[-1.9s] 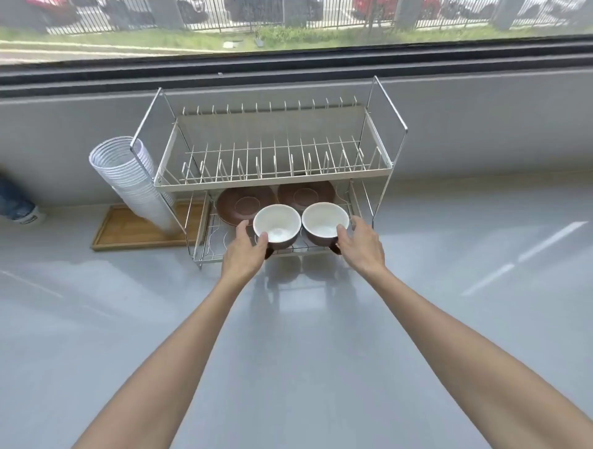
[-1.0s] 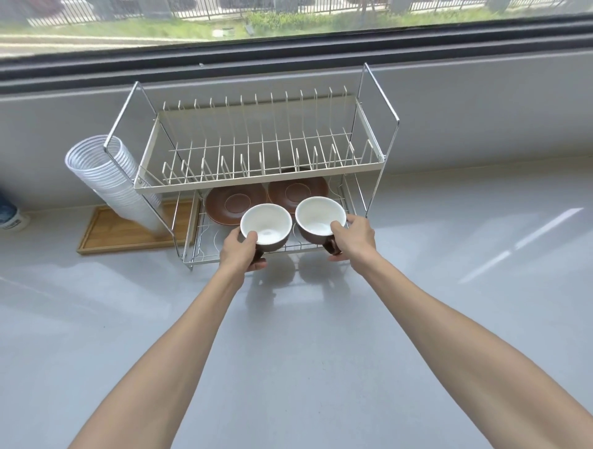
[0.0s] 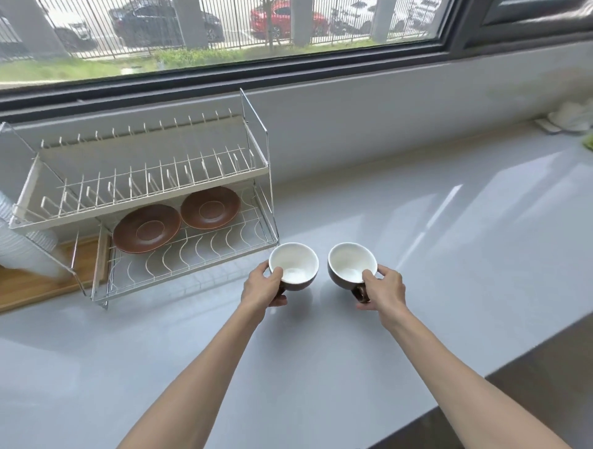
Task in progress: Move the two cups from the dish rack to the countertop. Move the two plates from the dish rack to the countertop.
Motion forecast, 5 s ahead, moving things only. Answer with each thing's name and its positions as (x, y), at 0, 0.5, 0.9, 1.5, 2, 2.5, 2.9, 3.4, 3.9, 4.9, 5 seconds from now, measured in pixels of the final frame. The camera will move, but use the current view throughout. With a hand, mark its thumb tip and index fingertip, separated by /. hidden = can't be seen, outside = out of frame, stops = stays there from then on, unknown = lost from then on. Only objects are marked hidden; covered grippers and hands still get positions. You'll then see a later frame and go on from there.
brown cup with white interior: (294, 266) (324, 252) (332, 252) stops
brown cup with white interior: (351, 265) (381, 259) stops
brown saucer: (210, 207) (210, 207) (210, 207) (210, 207) (210, 207) (210, 207) (210, 207) (210, 207) (209, 207) (216, 231) (215, 236)
left hand: (276, 273)/(274, 261) (312, 256)/(306, 246) (319, 258)/(315, 248) (322, 258)/(318, 252) (290, 270)/(290, 267) (233, 263)/(233, 256) (203, 242)/(199, 228) (203, 236)/(191, 222) (193, 214)/(181, 215) (191, 245)/(186, 237) (191, 241)/(184, 239)
right hand: (367, 277)/(366, 267) (396, 268)/(398, 258) (400, 271)/(403, 259) (398, 270)/(403, 261) (382, 282)/(393, 277) (305, 257)/(307, 245) (248, 233)/(250, 226) (225, 212)/(229, 204) (223, 206)/(233, 197) (248, 223)/(245, 212) (249, 227)/(245, 218)

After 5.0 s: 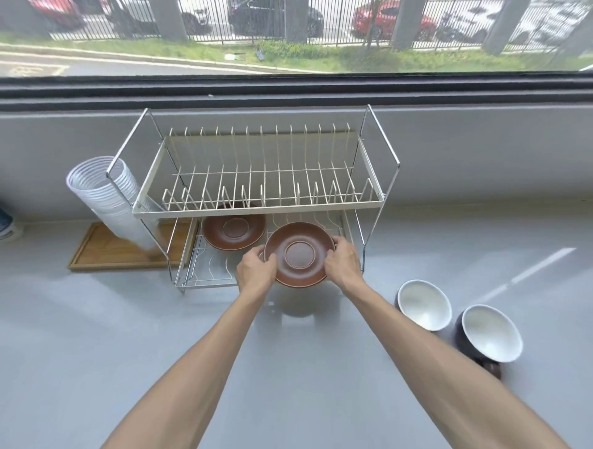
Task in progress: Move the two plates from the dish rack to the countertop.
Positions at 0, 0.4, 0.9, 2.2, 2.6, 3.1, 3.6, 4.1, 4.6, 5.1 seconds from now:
brown saucer: (299, 255) (314, 299) (384, 379) (475, 430) (473, 423) stops
left hand: (275, 255)/(267, 248) (286, 290)/(285, 287) (356, 361)/(353, 351) (443, 410)/(445, 418) (424, 405)/(413, 389) (307, 353)/(305, 331) (245, 303)/(242, 279) (224, 259)/(213, 236) (219, 229)/(207, 226) (221, 217)/(210, 224)
right hand: (336, 253)/(332, 241) (355, 298)/(350, 288) (431, 393)/(418, 372) outside/(510, 432) (507, 428)/(509, 409) (369, 355)/(363, 336) (299, 296)/(299, 277) (266, 258)/(268, 239) (253, 230)/(259, 220) (252, 233)/(261, 238)

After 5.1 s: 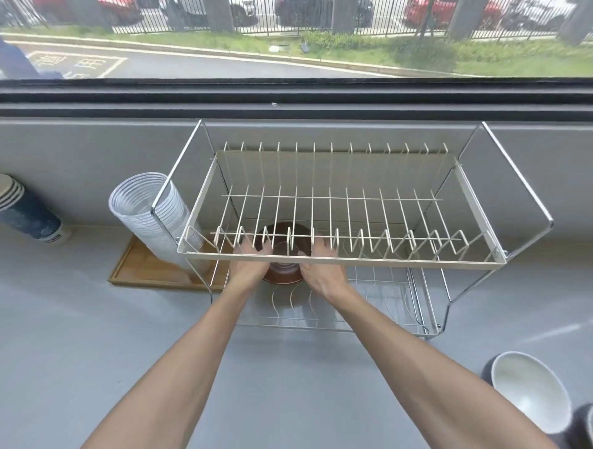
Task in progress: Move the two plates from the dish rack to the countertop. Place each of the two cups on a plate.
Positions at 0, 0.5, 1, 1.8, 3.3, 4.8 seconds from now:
brown cup with white interior: (587, 426) (587, 426) (587, 426) (587, 426) (587, 426) outside
brown saucer: (285, 255) (299, 274) (338, 357) outside outside outside
left hand: (270, 243)/(257, 247) (278, 257)/(270, 261) (307, 343)/(319, 331) outside/(387, 433) outside outside
right hand: (303, 262)/(311, 265) (323, 269)/(333, 266) (386, 353)/(383, 327) outside outside outside

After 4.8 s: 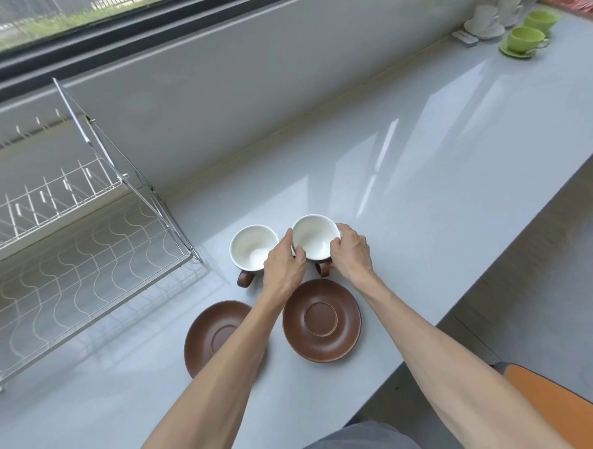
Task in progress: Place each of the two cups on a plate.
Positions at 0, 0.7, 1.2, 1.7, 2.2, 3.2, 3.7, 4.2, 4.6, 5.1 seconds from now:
brown cup with white interior: (255, 249) (255, 249) (255, 249) (255, 249) (255, 249) (255, 249) (247, 254) (224, 312) (218, 342) (216, 346)
brown cup with white interior: (316, 239) (326, 303) (324, 321) stops
left hand: (298, 247)/(296, 238) (302, 313)/(314, 295) (295, 331)/(294, 305) (300, 328)/(303, 304) (271, 314)/(268, 291) (231, 257)/(231, 247) (219, 264)/(219, 252) (196, 331)/(199, 318) (189, 366)/(190, 354) (188, 373)/(190, 360)
right hand: (342, 241)/(337, 229) (355, 302)/(350, 283) (352, 321)/(347, 300) (352, 316)/(348, 297) (315, 283)/(316, 263) (280, 241)/(278, 228) (272, 248)/(267, 234) (253, 300)/(246, 277) (247, 325)/(240, 304) (246, 330)/(238, 311)

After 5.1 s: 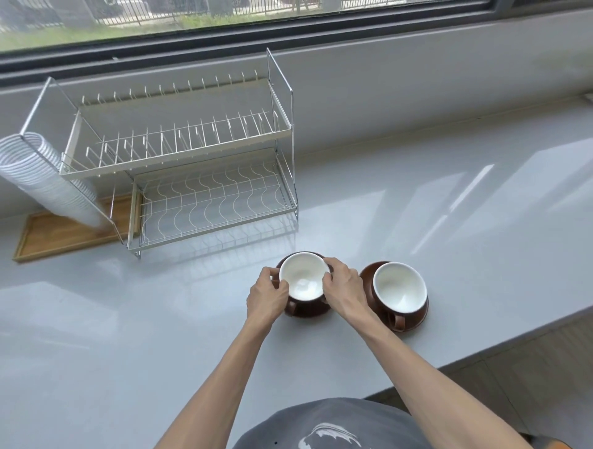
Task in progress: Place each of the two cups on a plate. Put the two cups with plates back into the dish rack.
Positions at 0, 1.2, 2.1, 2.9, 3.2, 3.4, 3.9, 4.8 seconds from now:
brown cup with white interior: (305, 278) (305, 275) (279, 252) (242, 187) (243, 179) (244, 177) (246, 171) (245, 167)
brown saucer: (303, 286) (305, 287) (281, 265) (247, 203) (247, 195) (248, 192) (249, 185) (247, 180)
left hand: (283, 286)/(284, 279) (289, 272)/(286, 268) (260, 256)/(258, 249) (223, 191)/(220, 189) (225, 182)/(223, 182) (227, 181)/(223, 180) (232, 166)/(231, 180) (231, 183)/(231, 185)
right hand: (332, 275)/(325, 261) (328, 269)/(325, 273) (301, 238)/(293, 240) (259, 170)/(253, 180) (258, 159)/(255, 171) (262, 161)/(260, 173) (263, 153)/(260, 161) (256, 168)/(262, 167)

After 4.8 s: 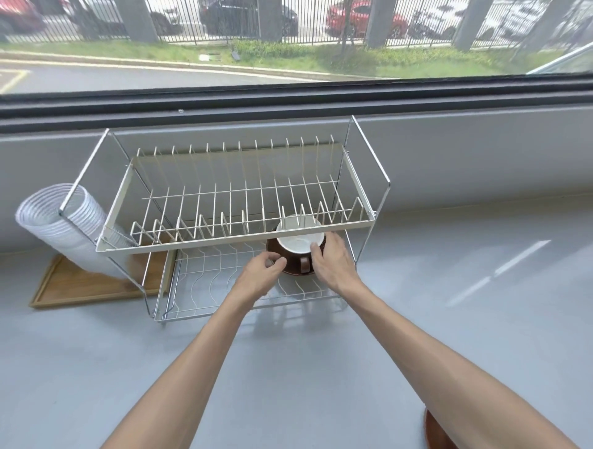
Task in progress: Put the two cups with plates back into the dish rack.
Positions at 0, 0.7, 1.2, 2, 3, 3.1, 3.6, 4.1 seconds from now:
brown cup with white interior: outside outside outside outside (413, 421) (397, 414) (310, 380) (242, 309)
brown saucer: (439, 432) (439, 432) (439, 432) (449, 430) (386, 405) (374, 398) (305, 366) (252, 312)
left hand: (283, 258)/(281, 257) (346, 379)/(335, 349) (447, 430)/(432, 385) (485, 447)/(453, 416) (394, 428)/(381, 400) (378, 421)/(364, 392) (284, 389)/(282, 363) (217, 310)/(217, 293)
right hand: (315, 244)/(319, 239) (392, 359)/(396, 338) (506, 445)/(517, 416) outside/(515, 432) (442, 411)/(425, 393) (425, 402)/(410, 386) (338, 363)/(326, 354) (268, 296)/(261, 299)

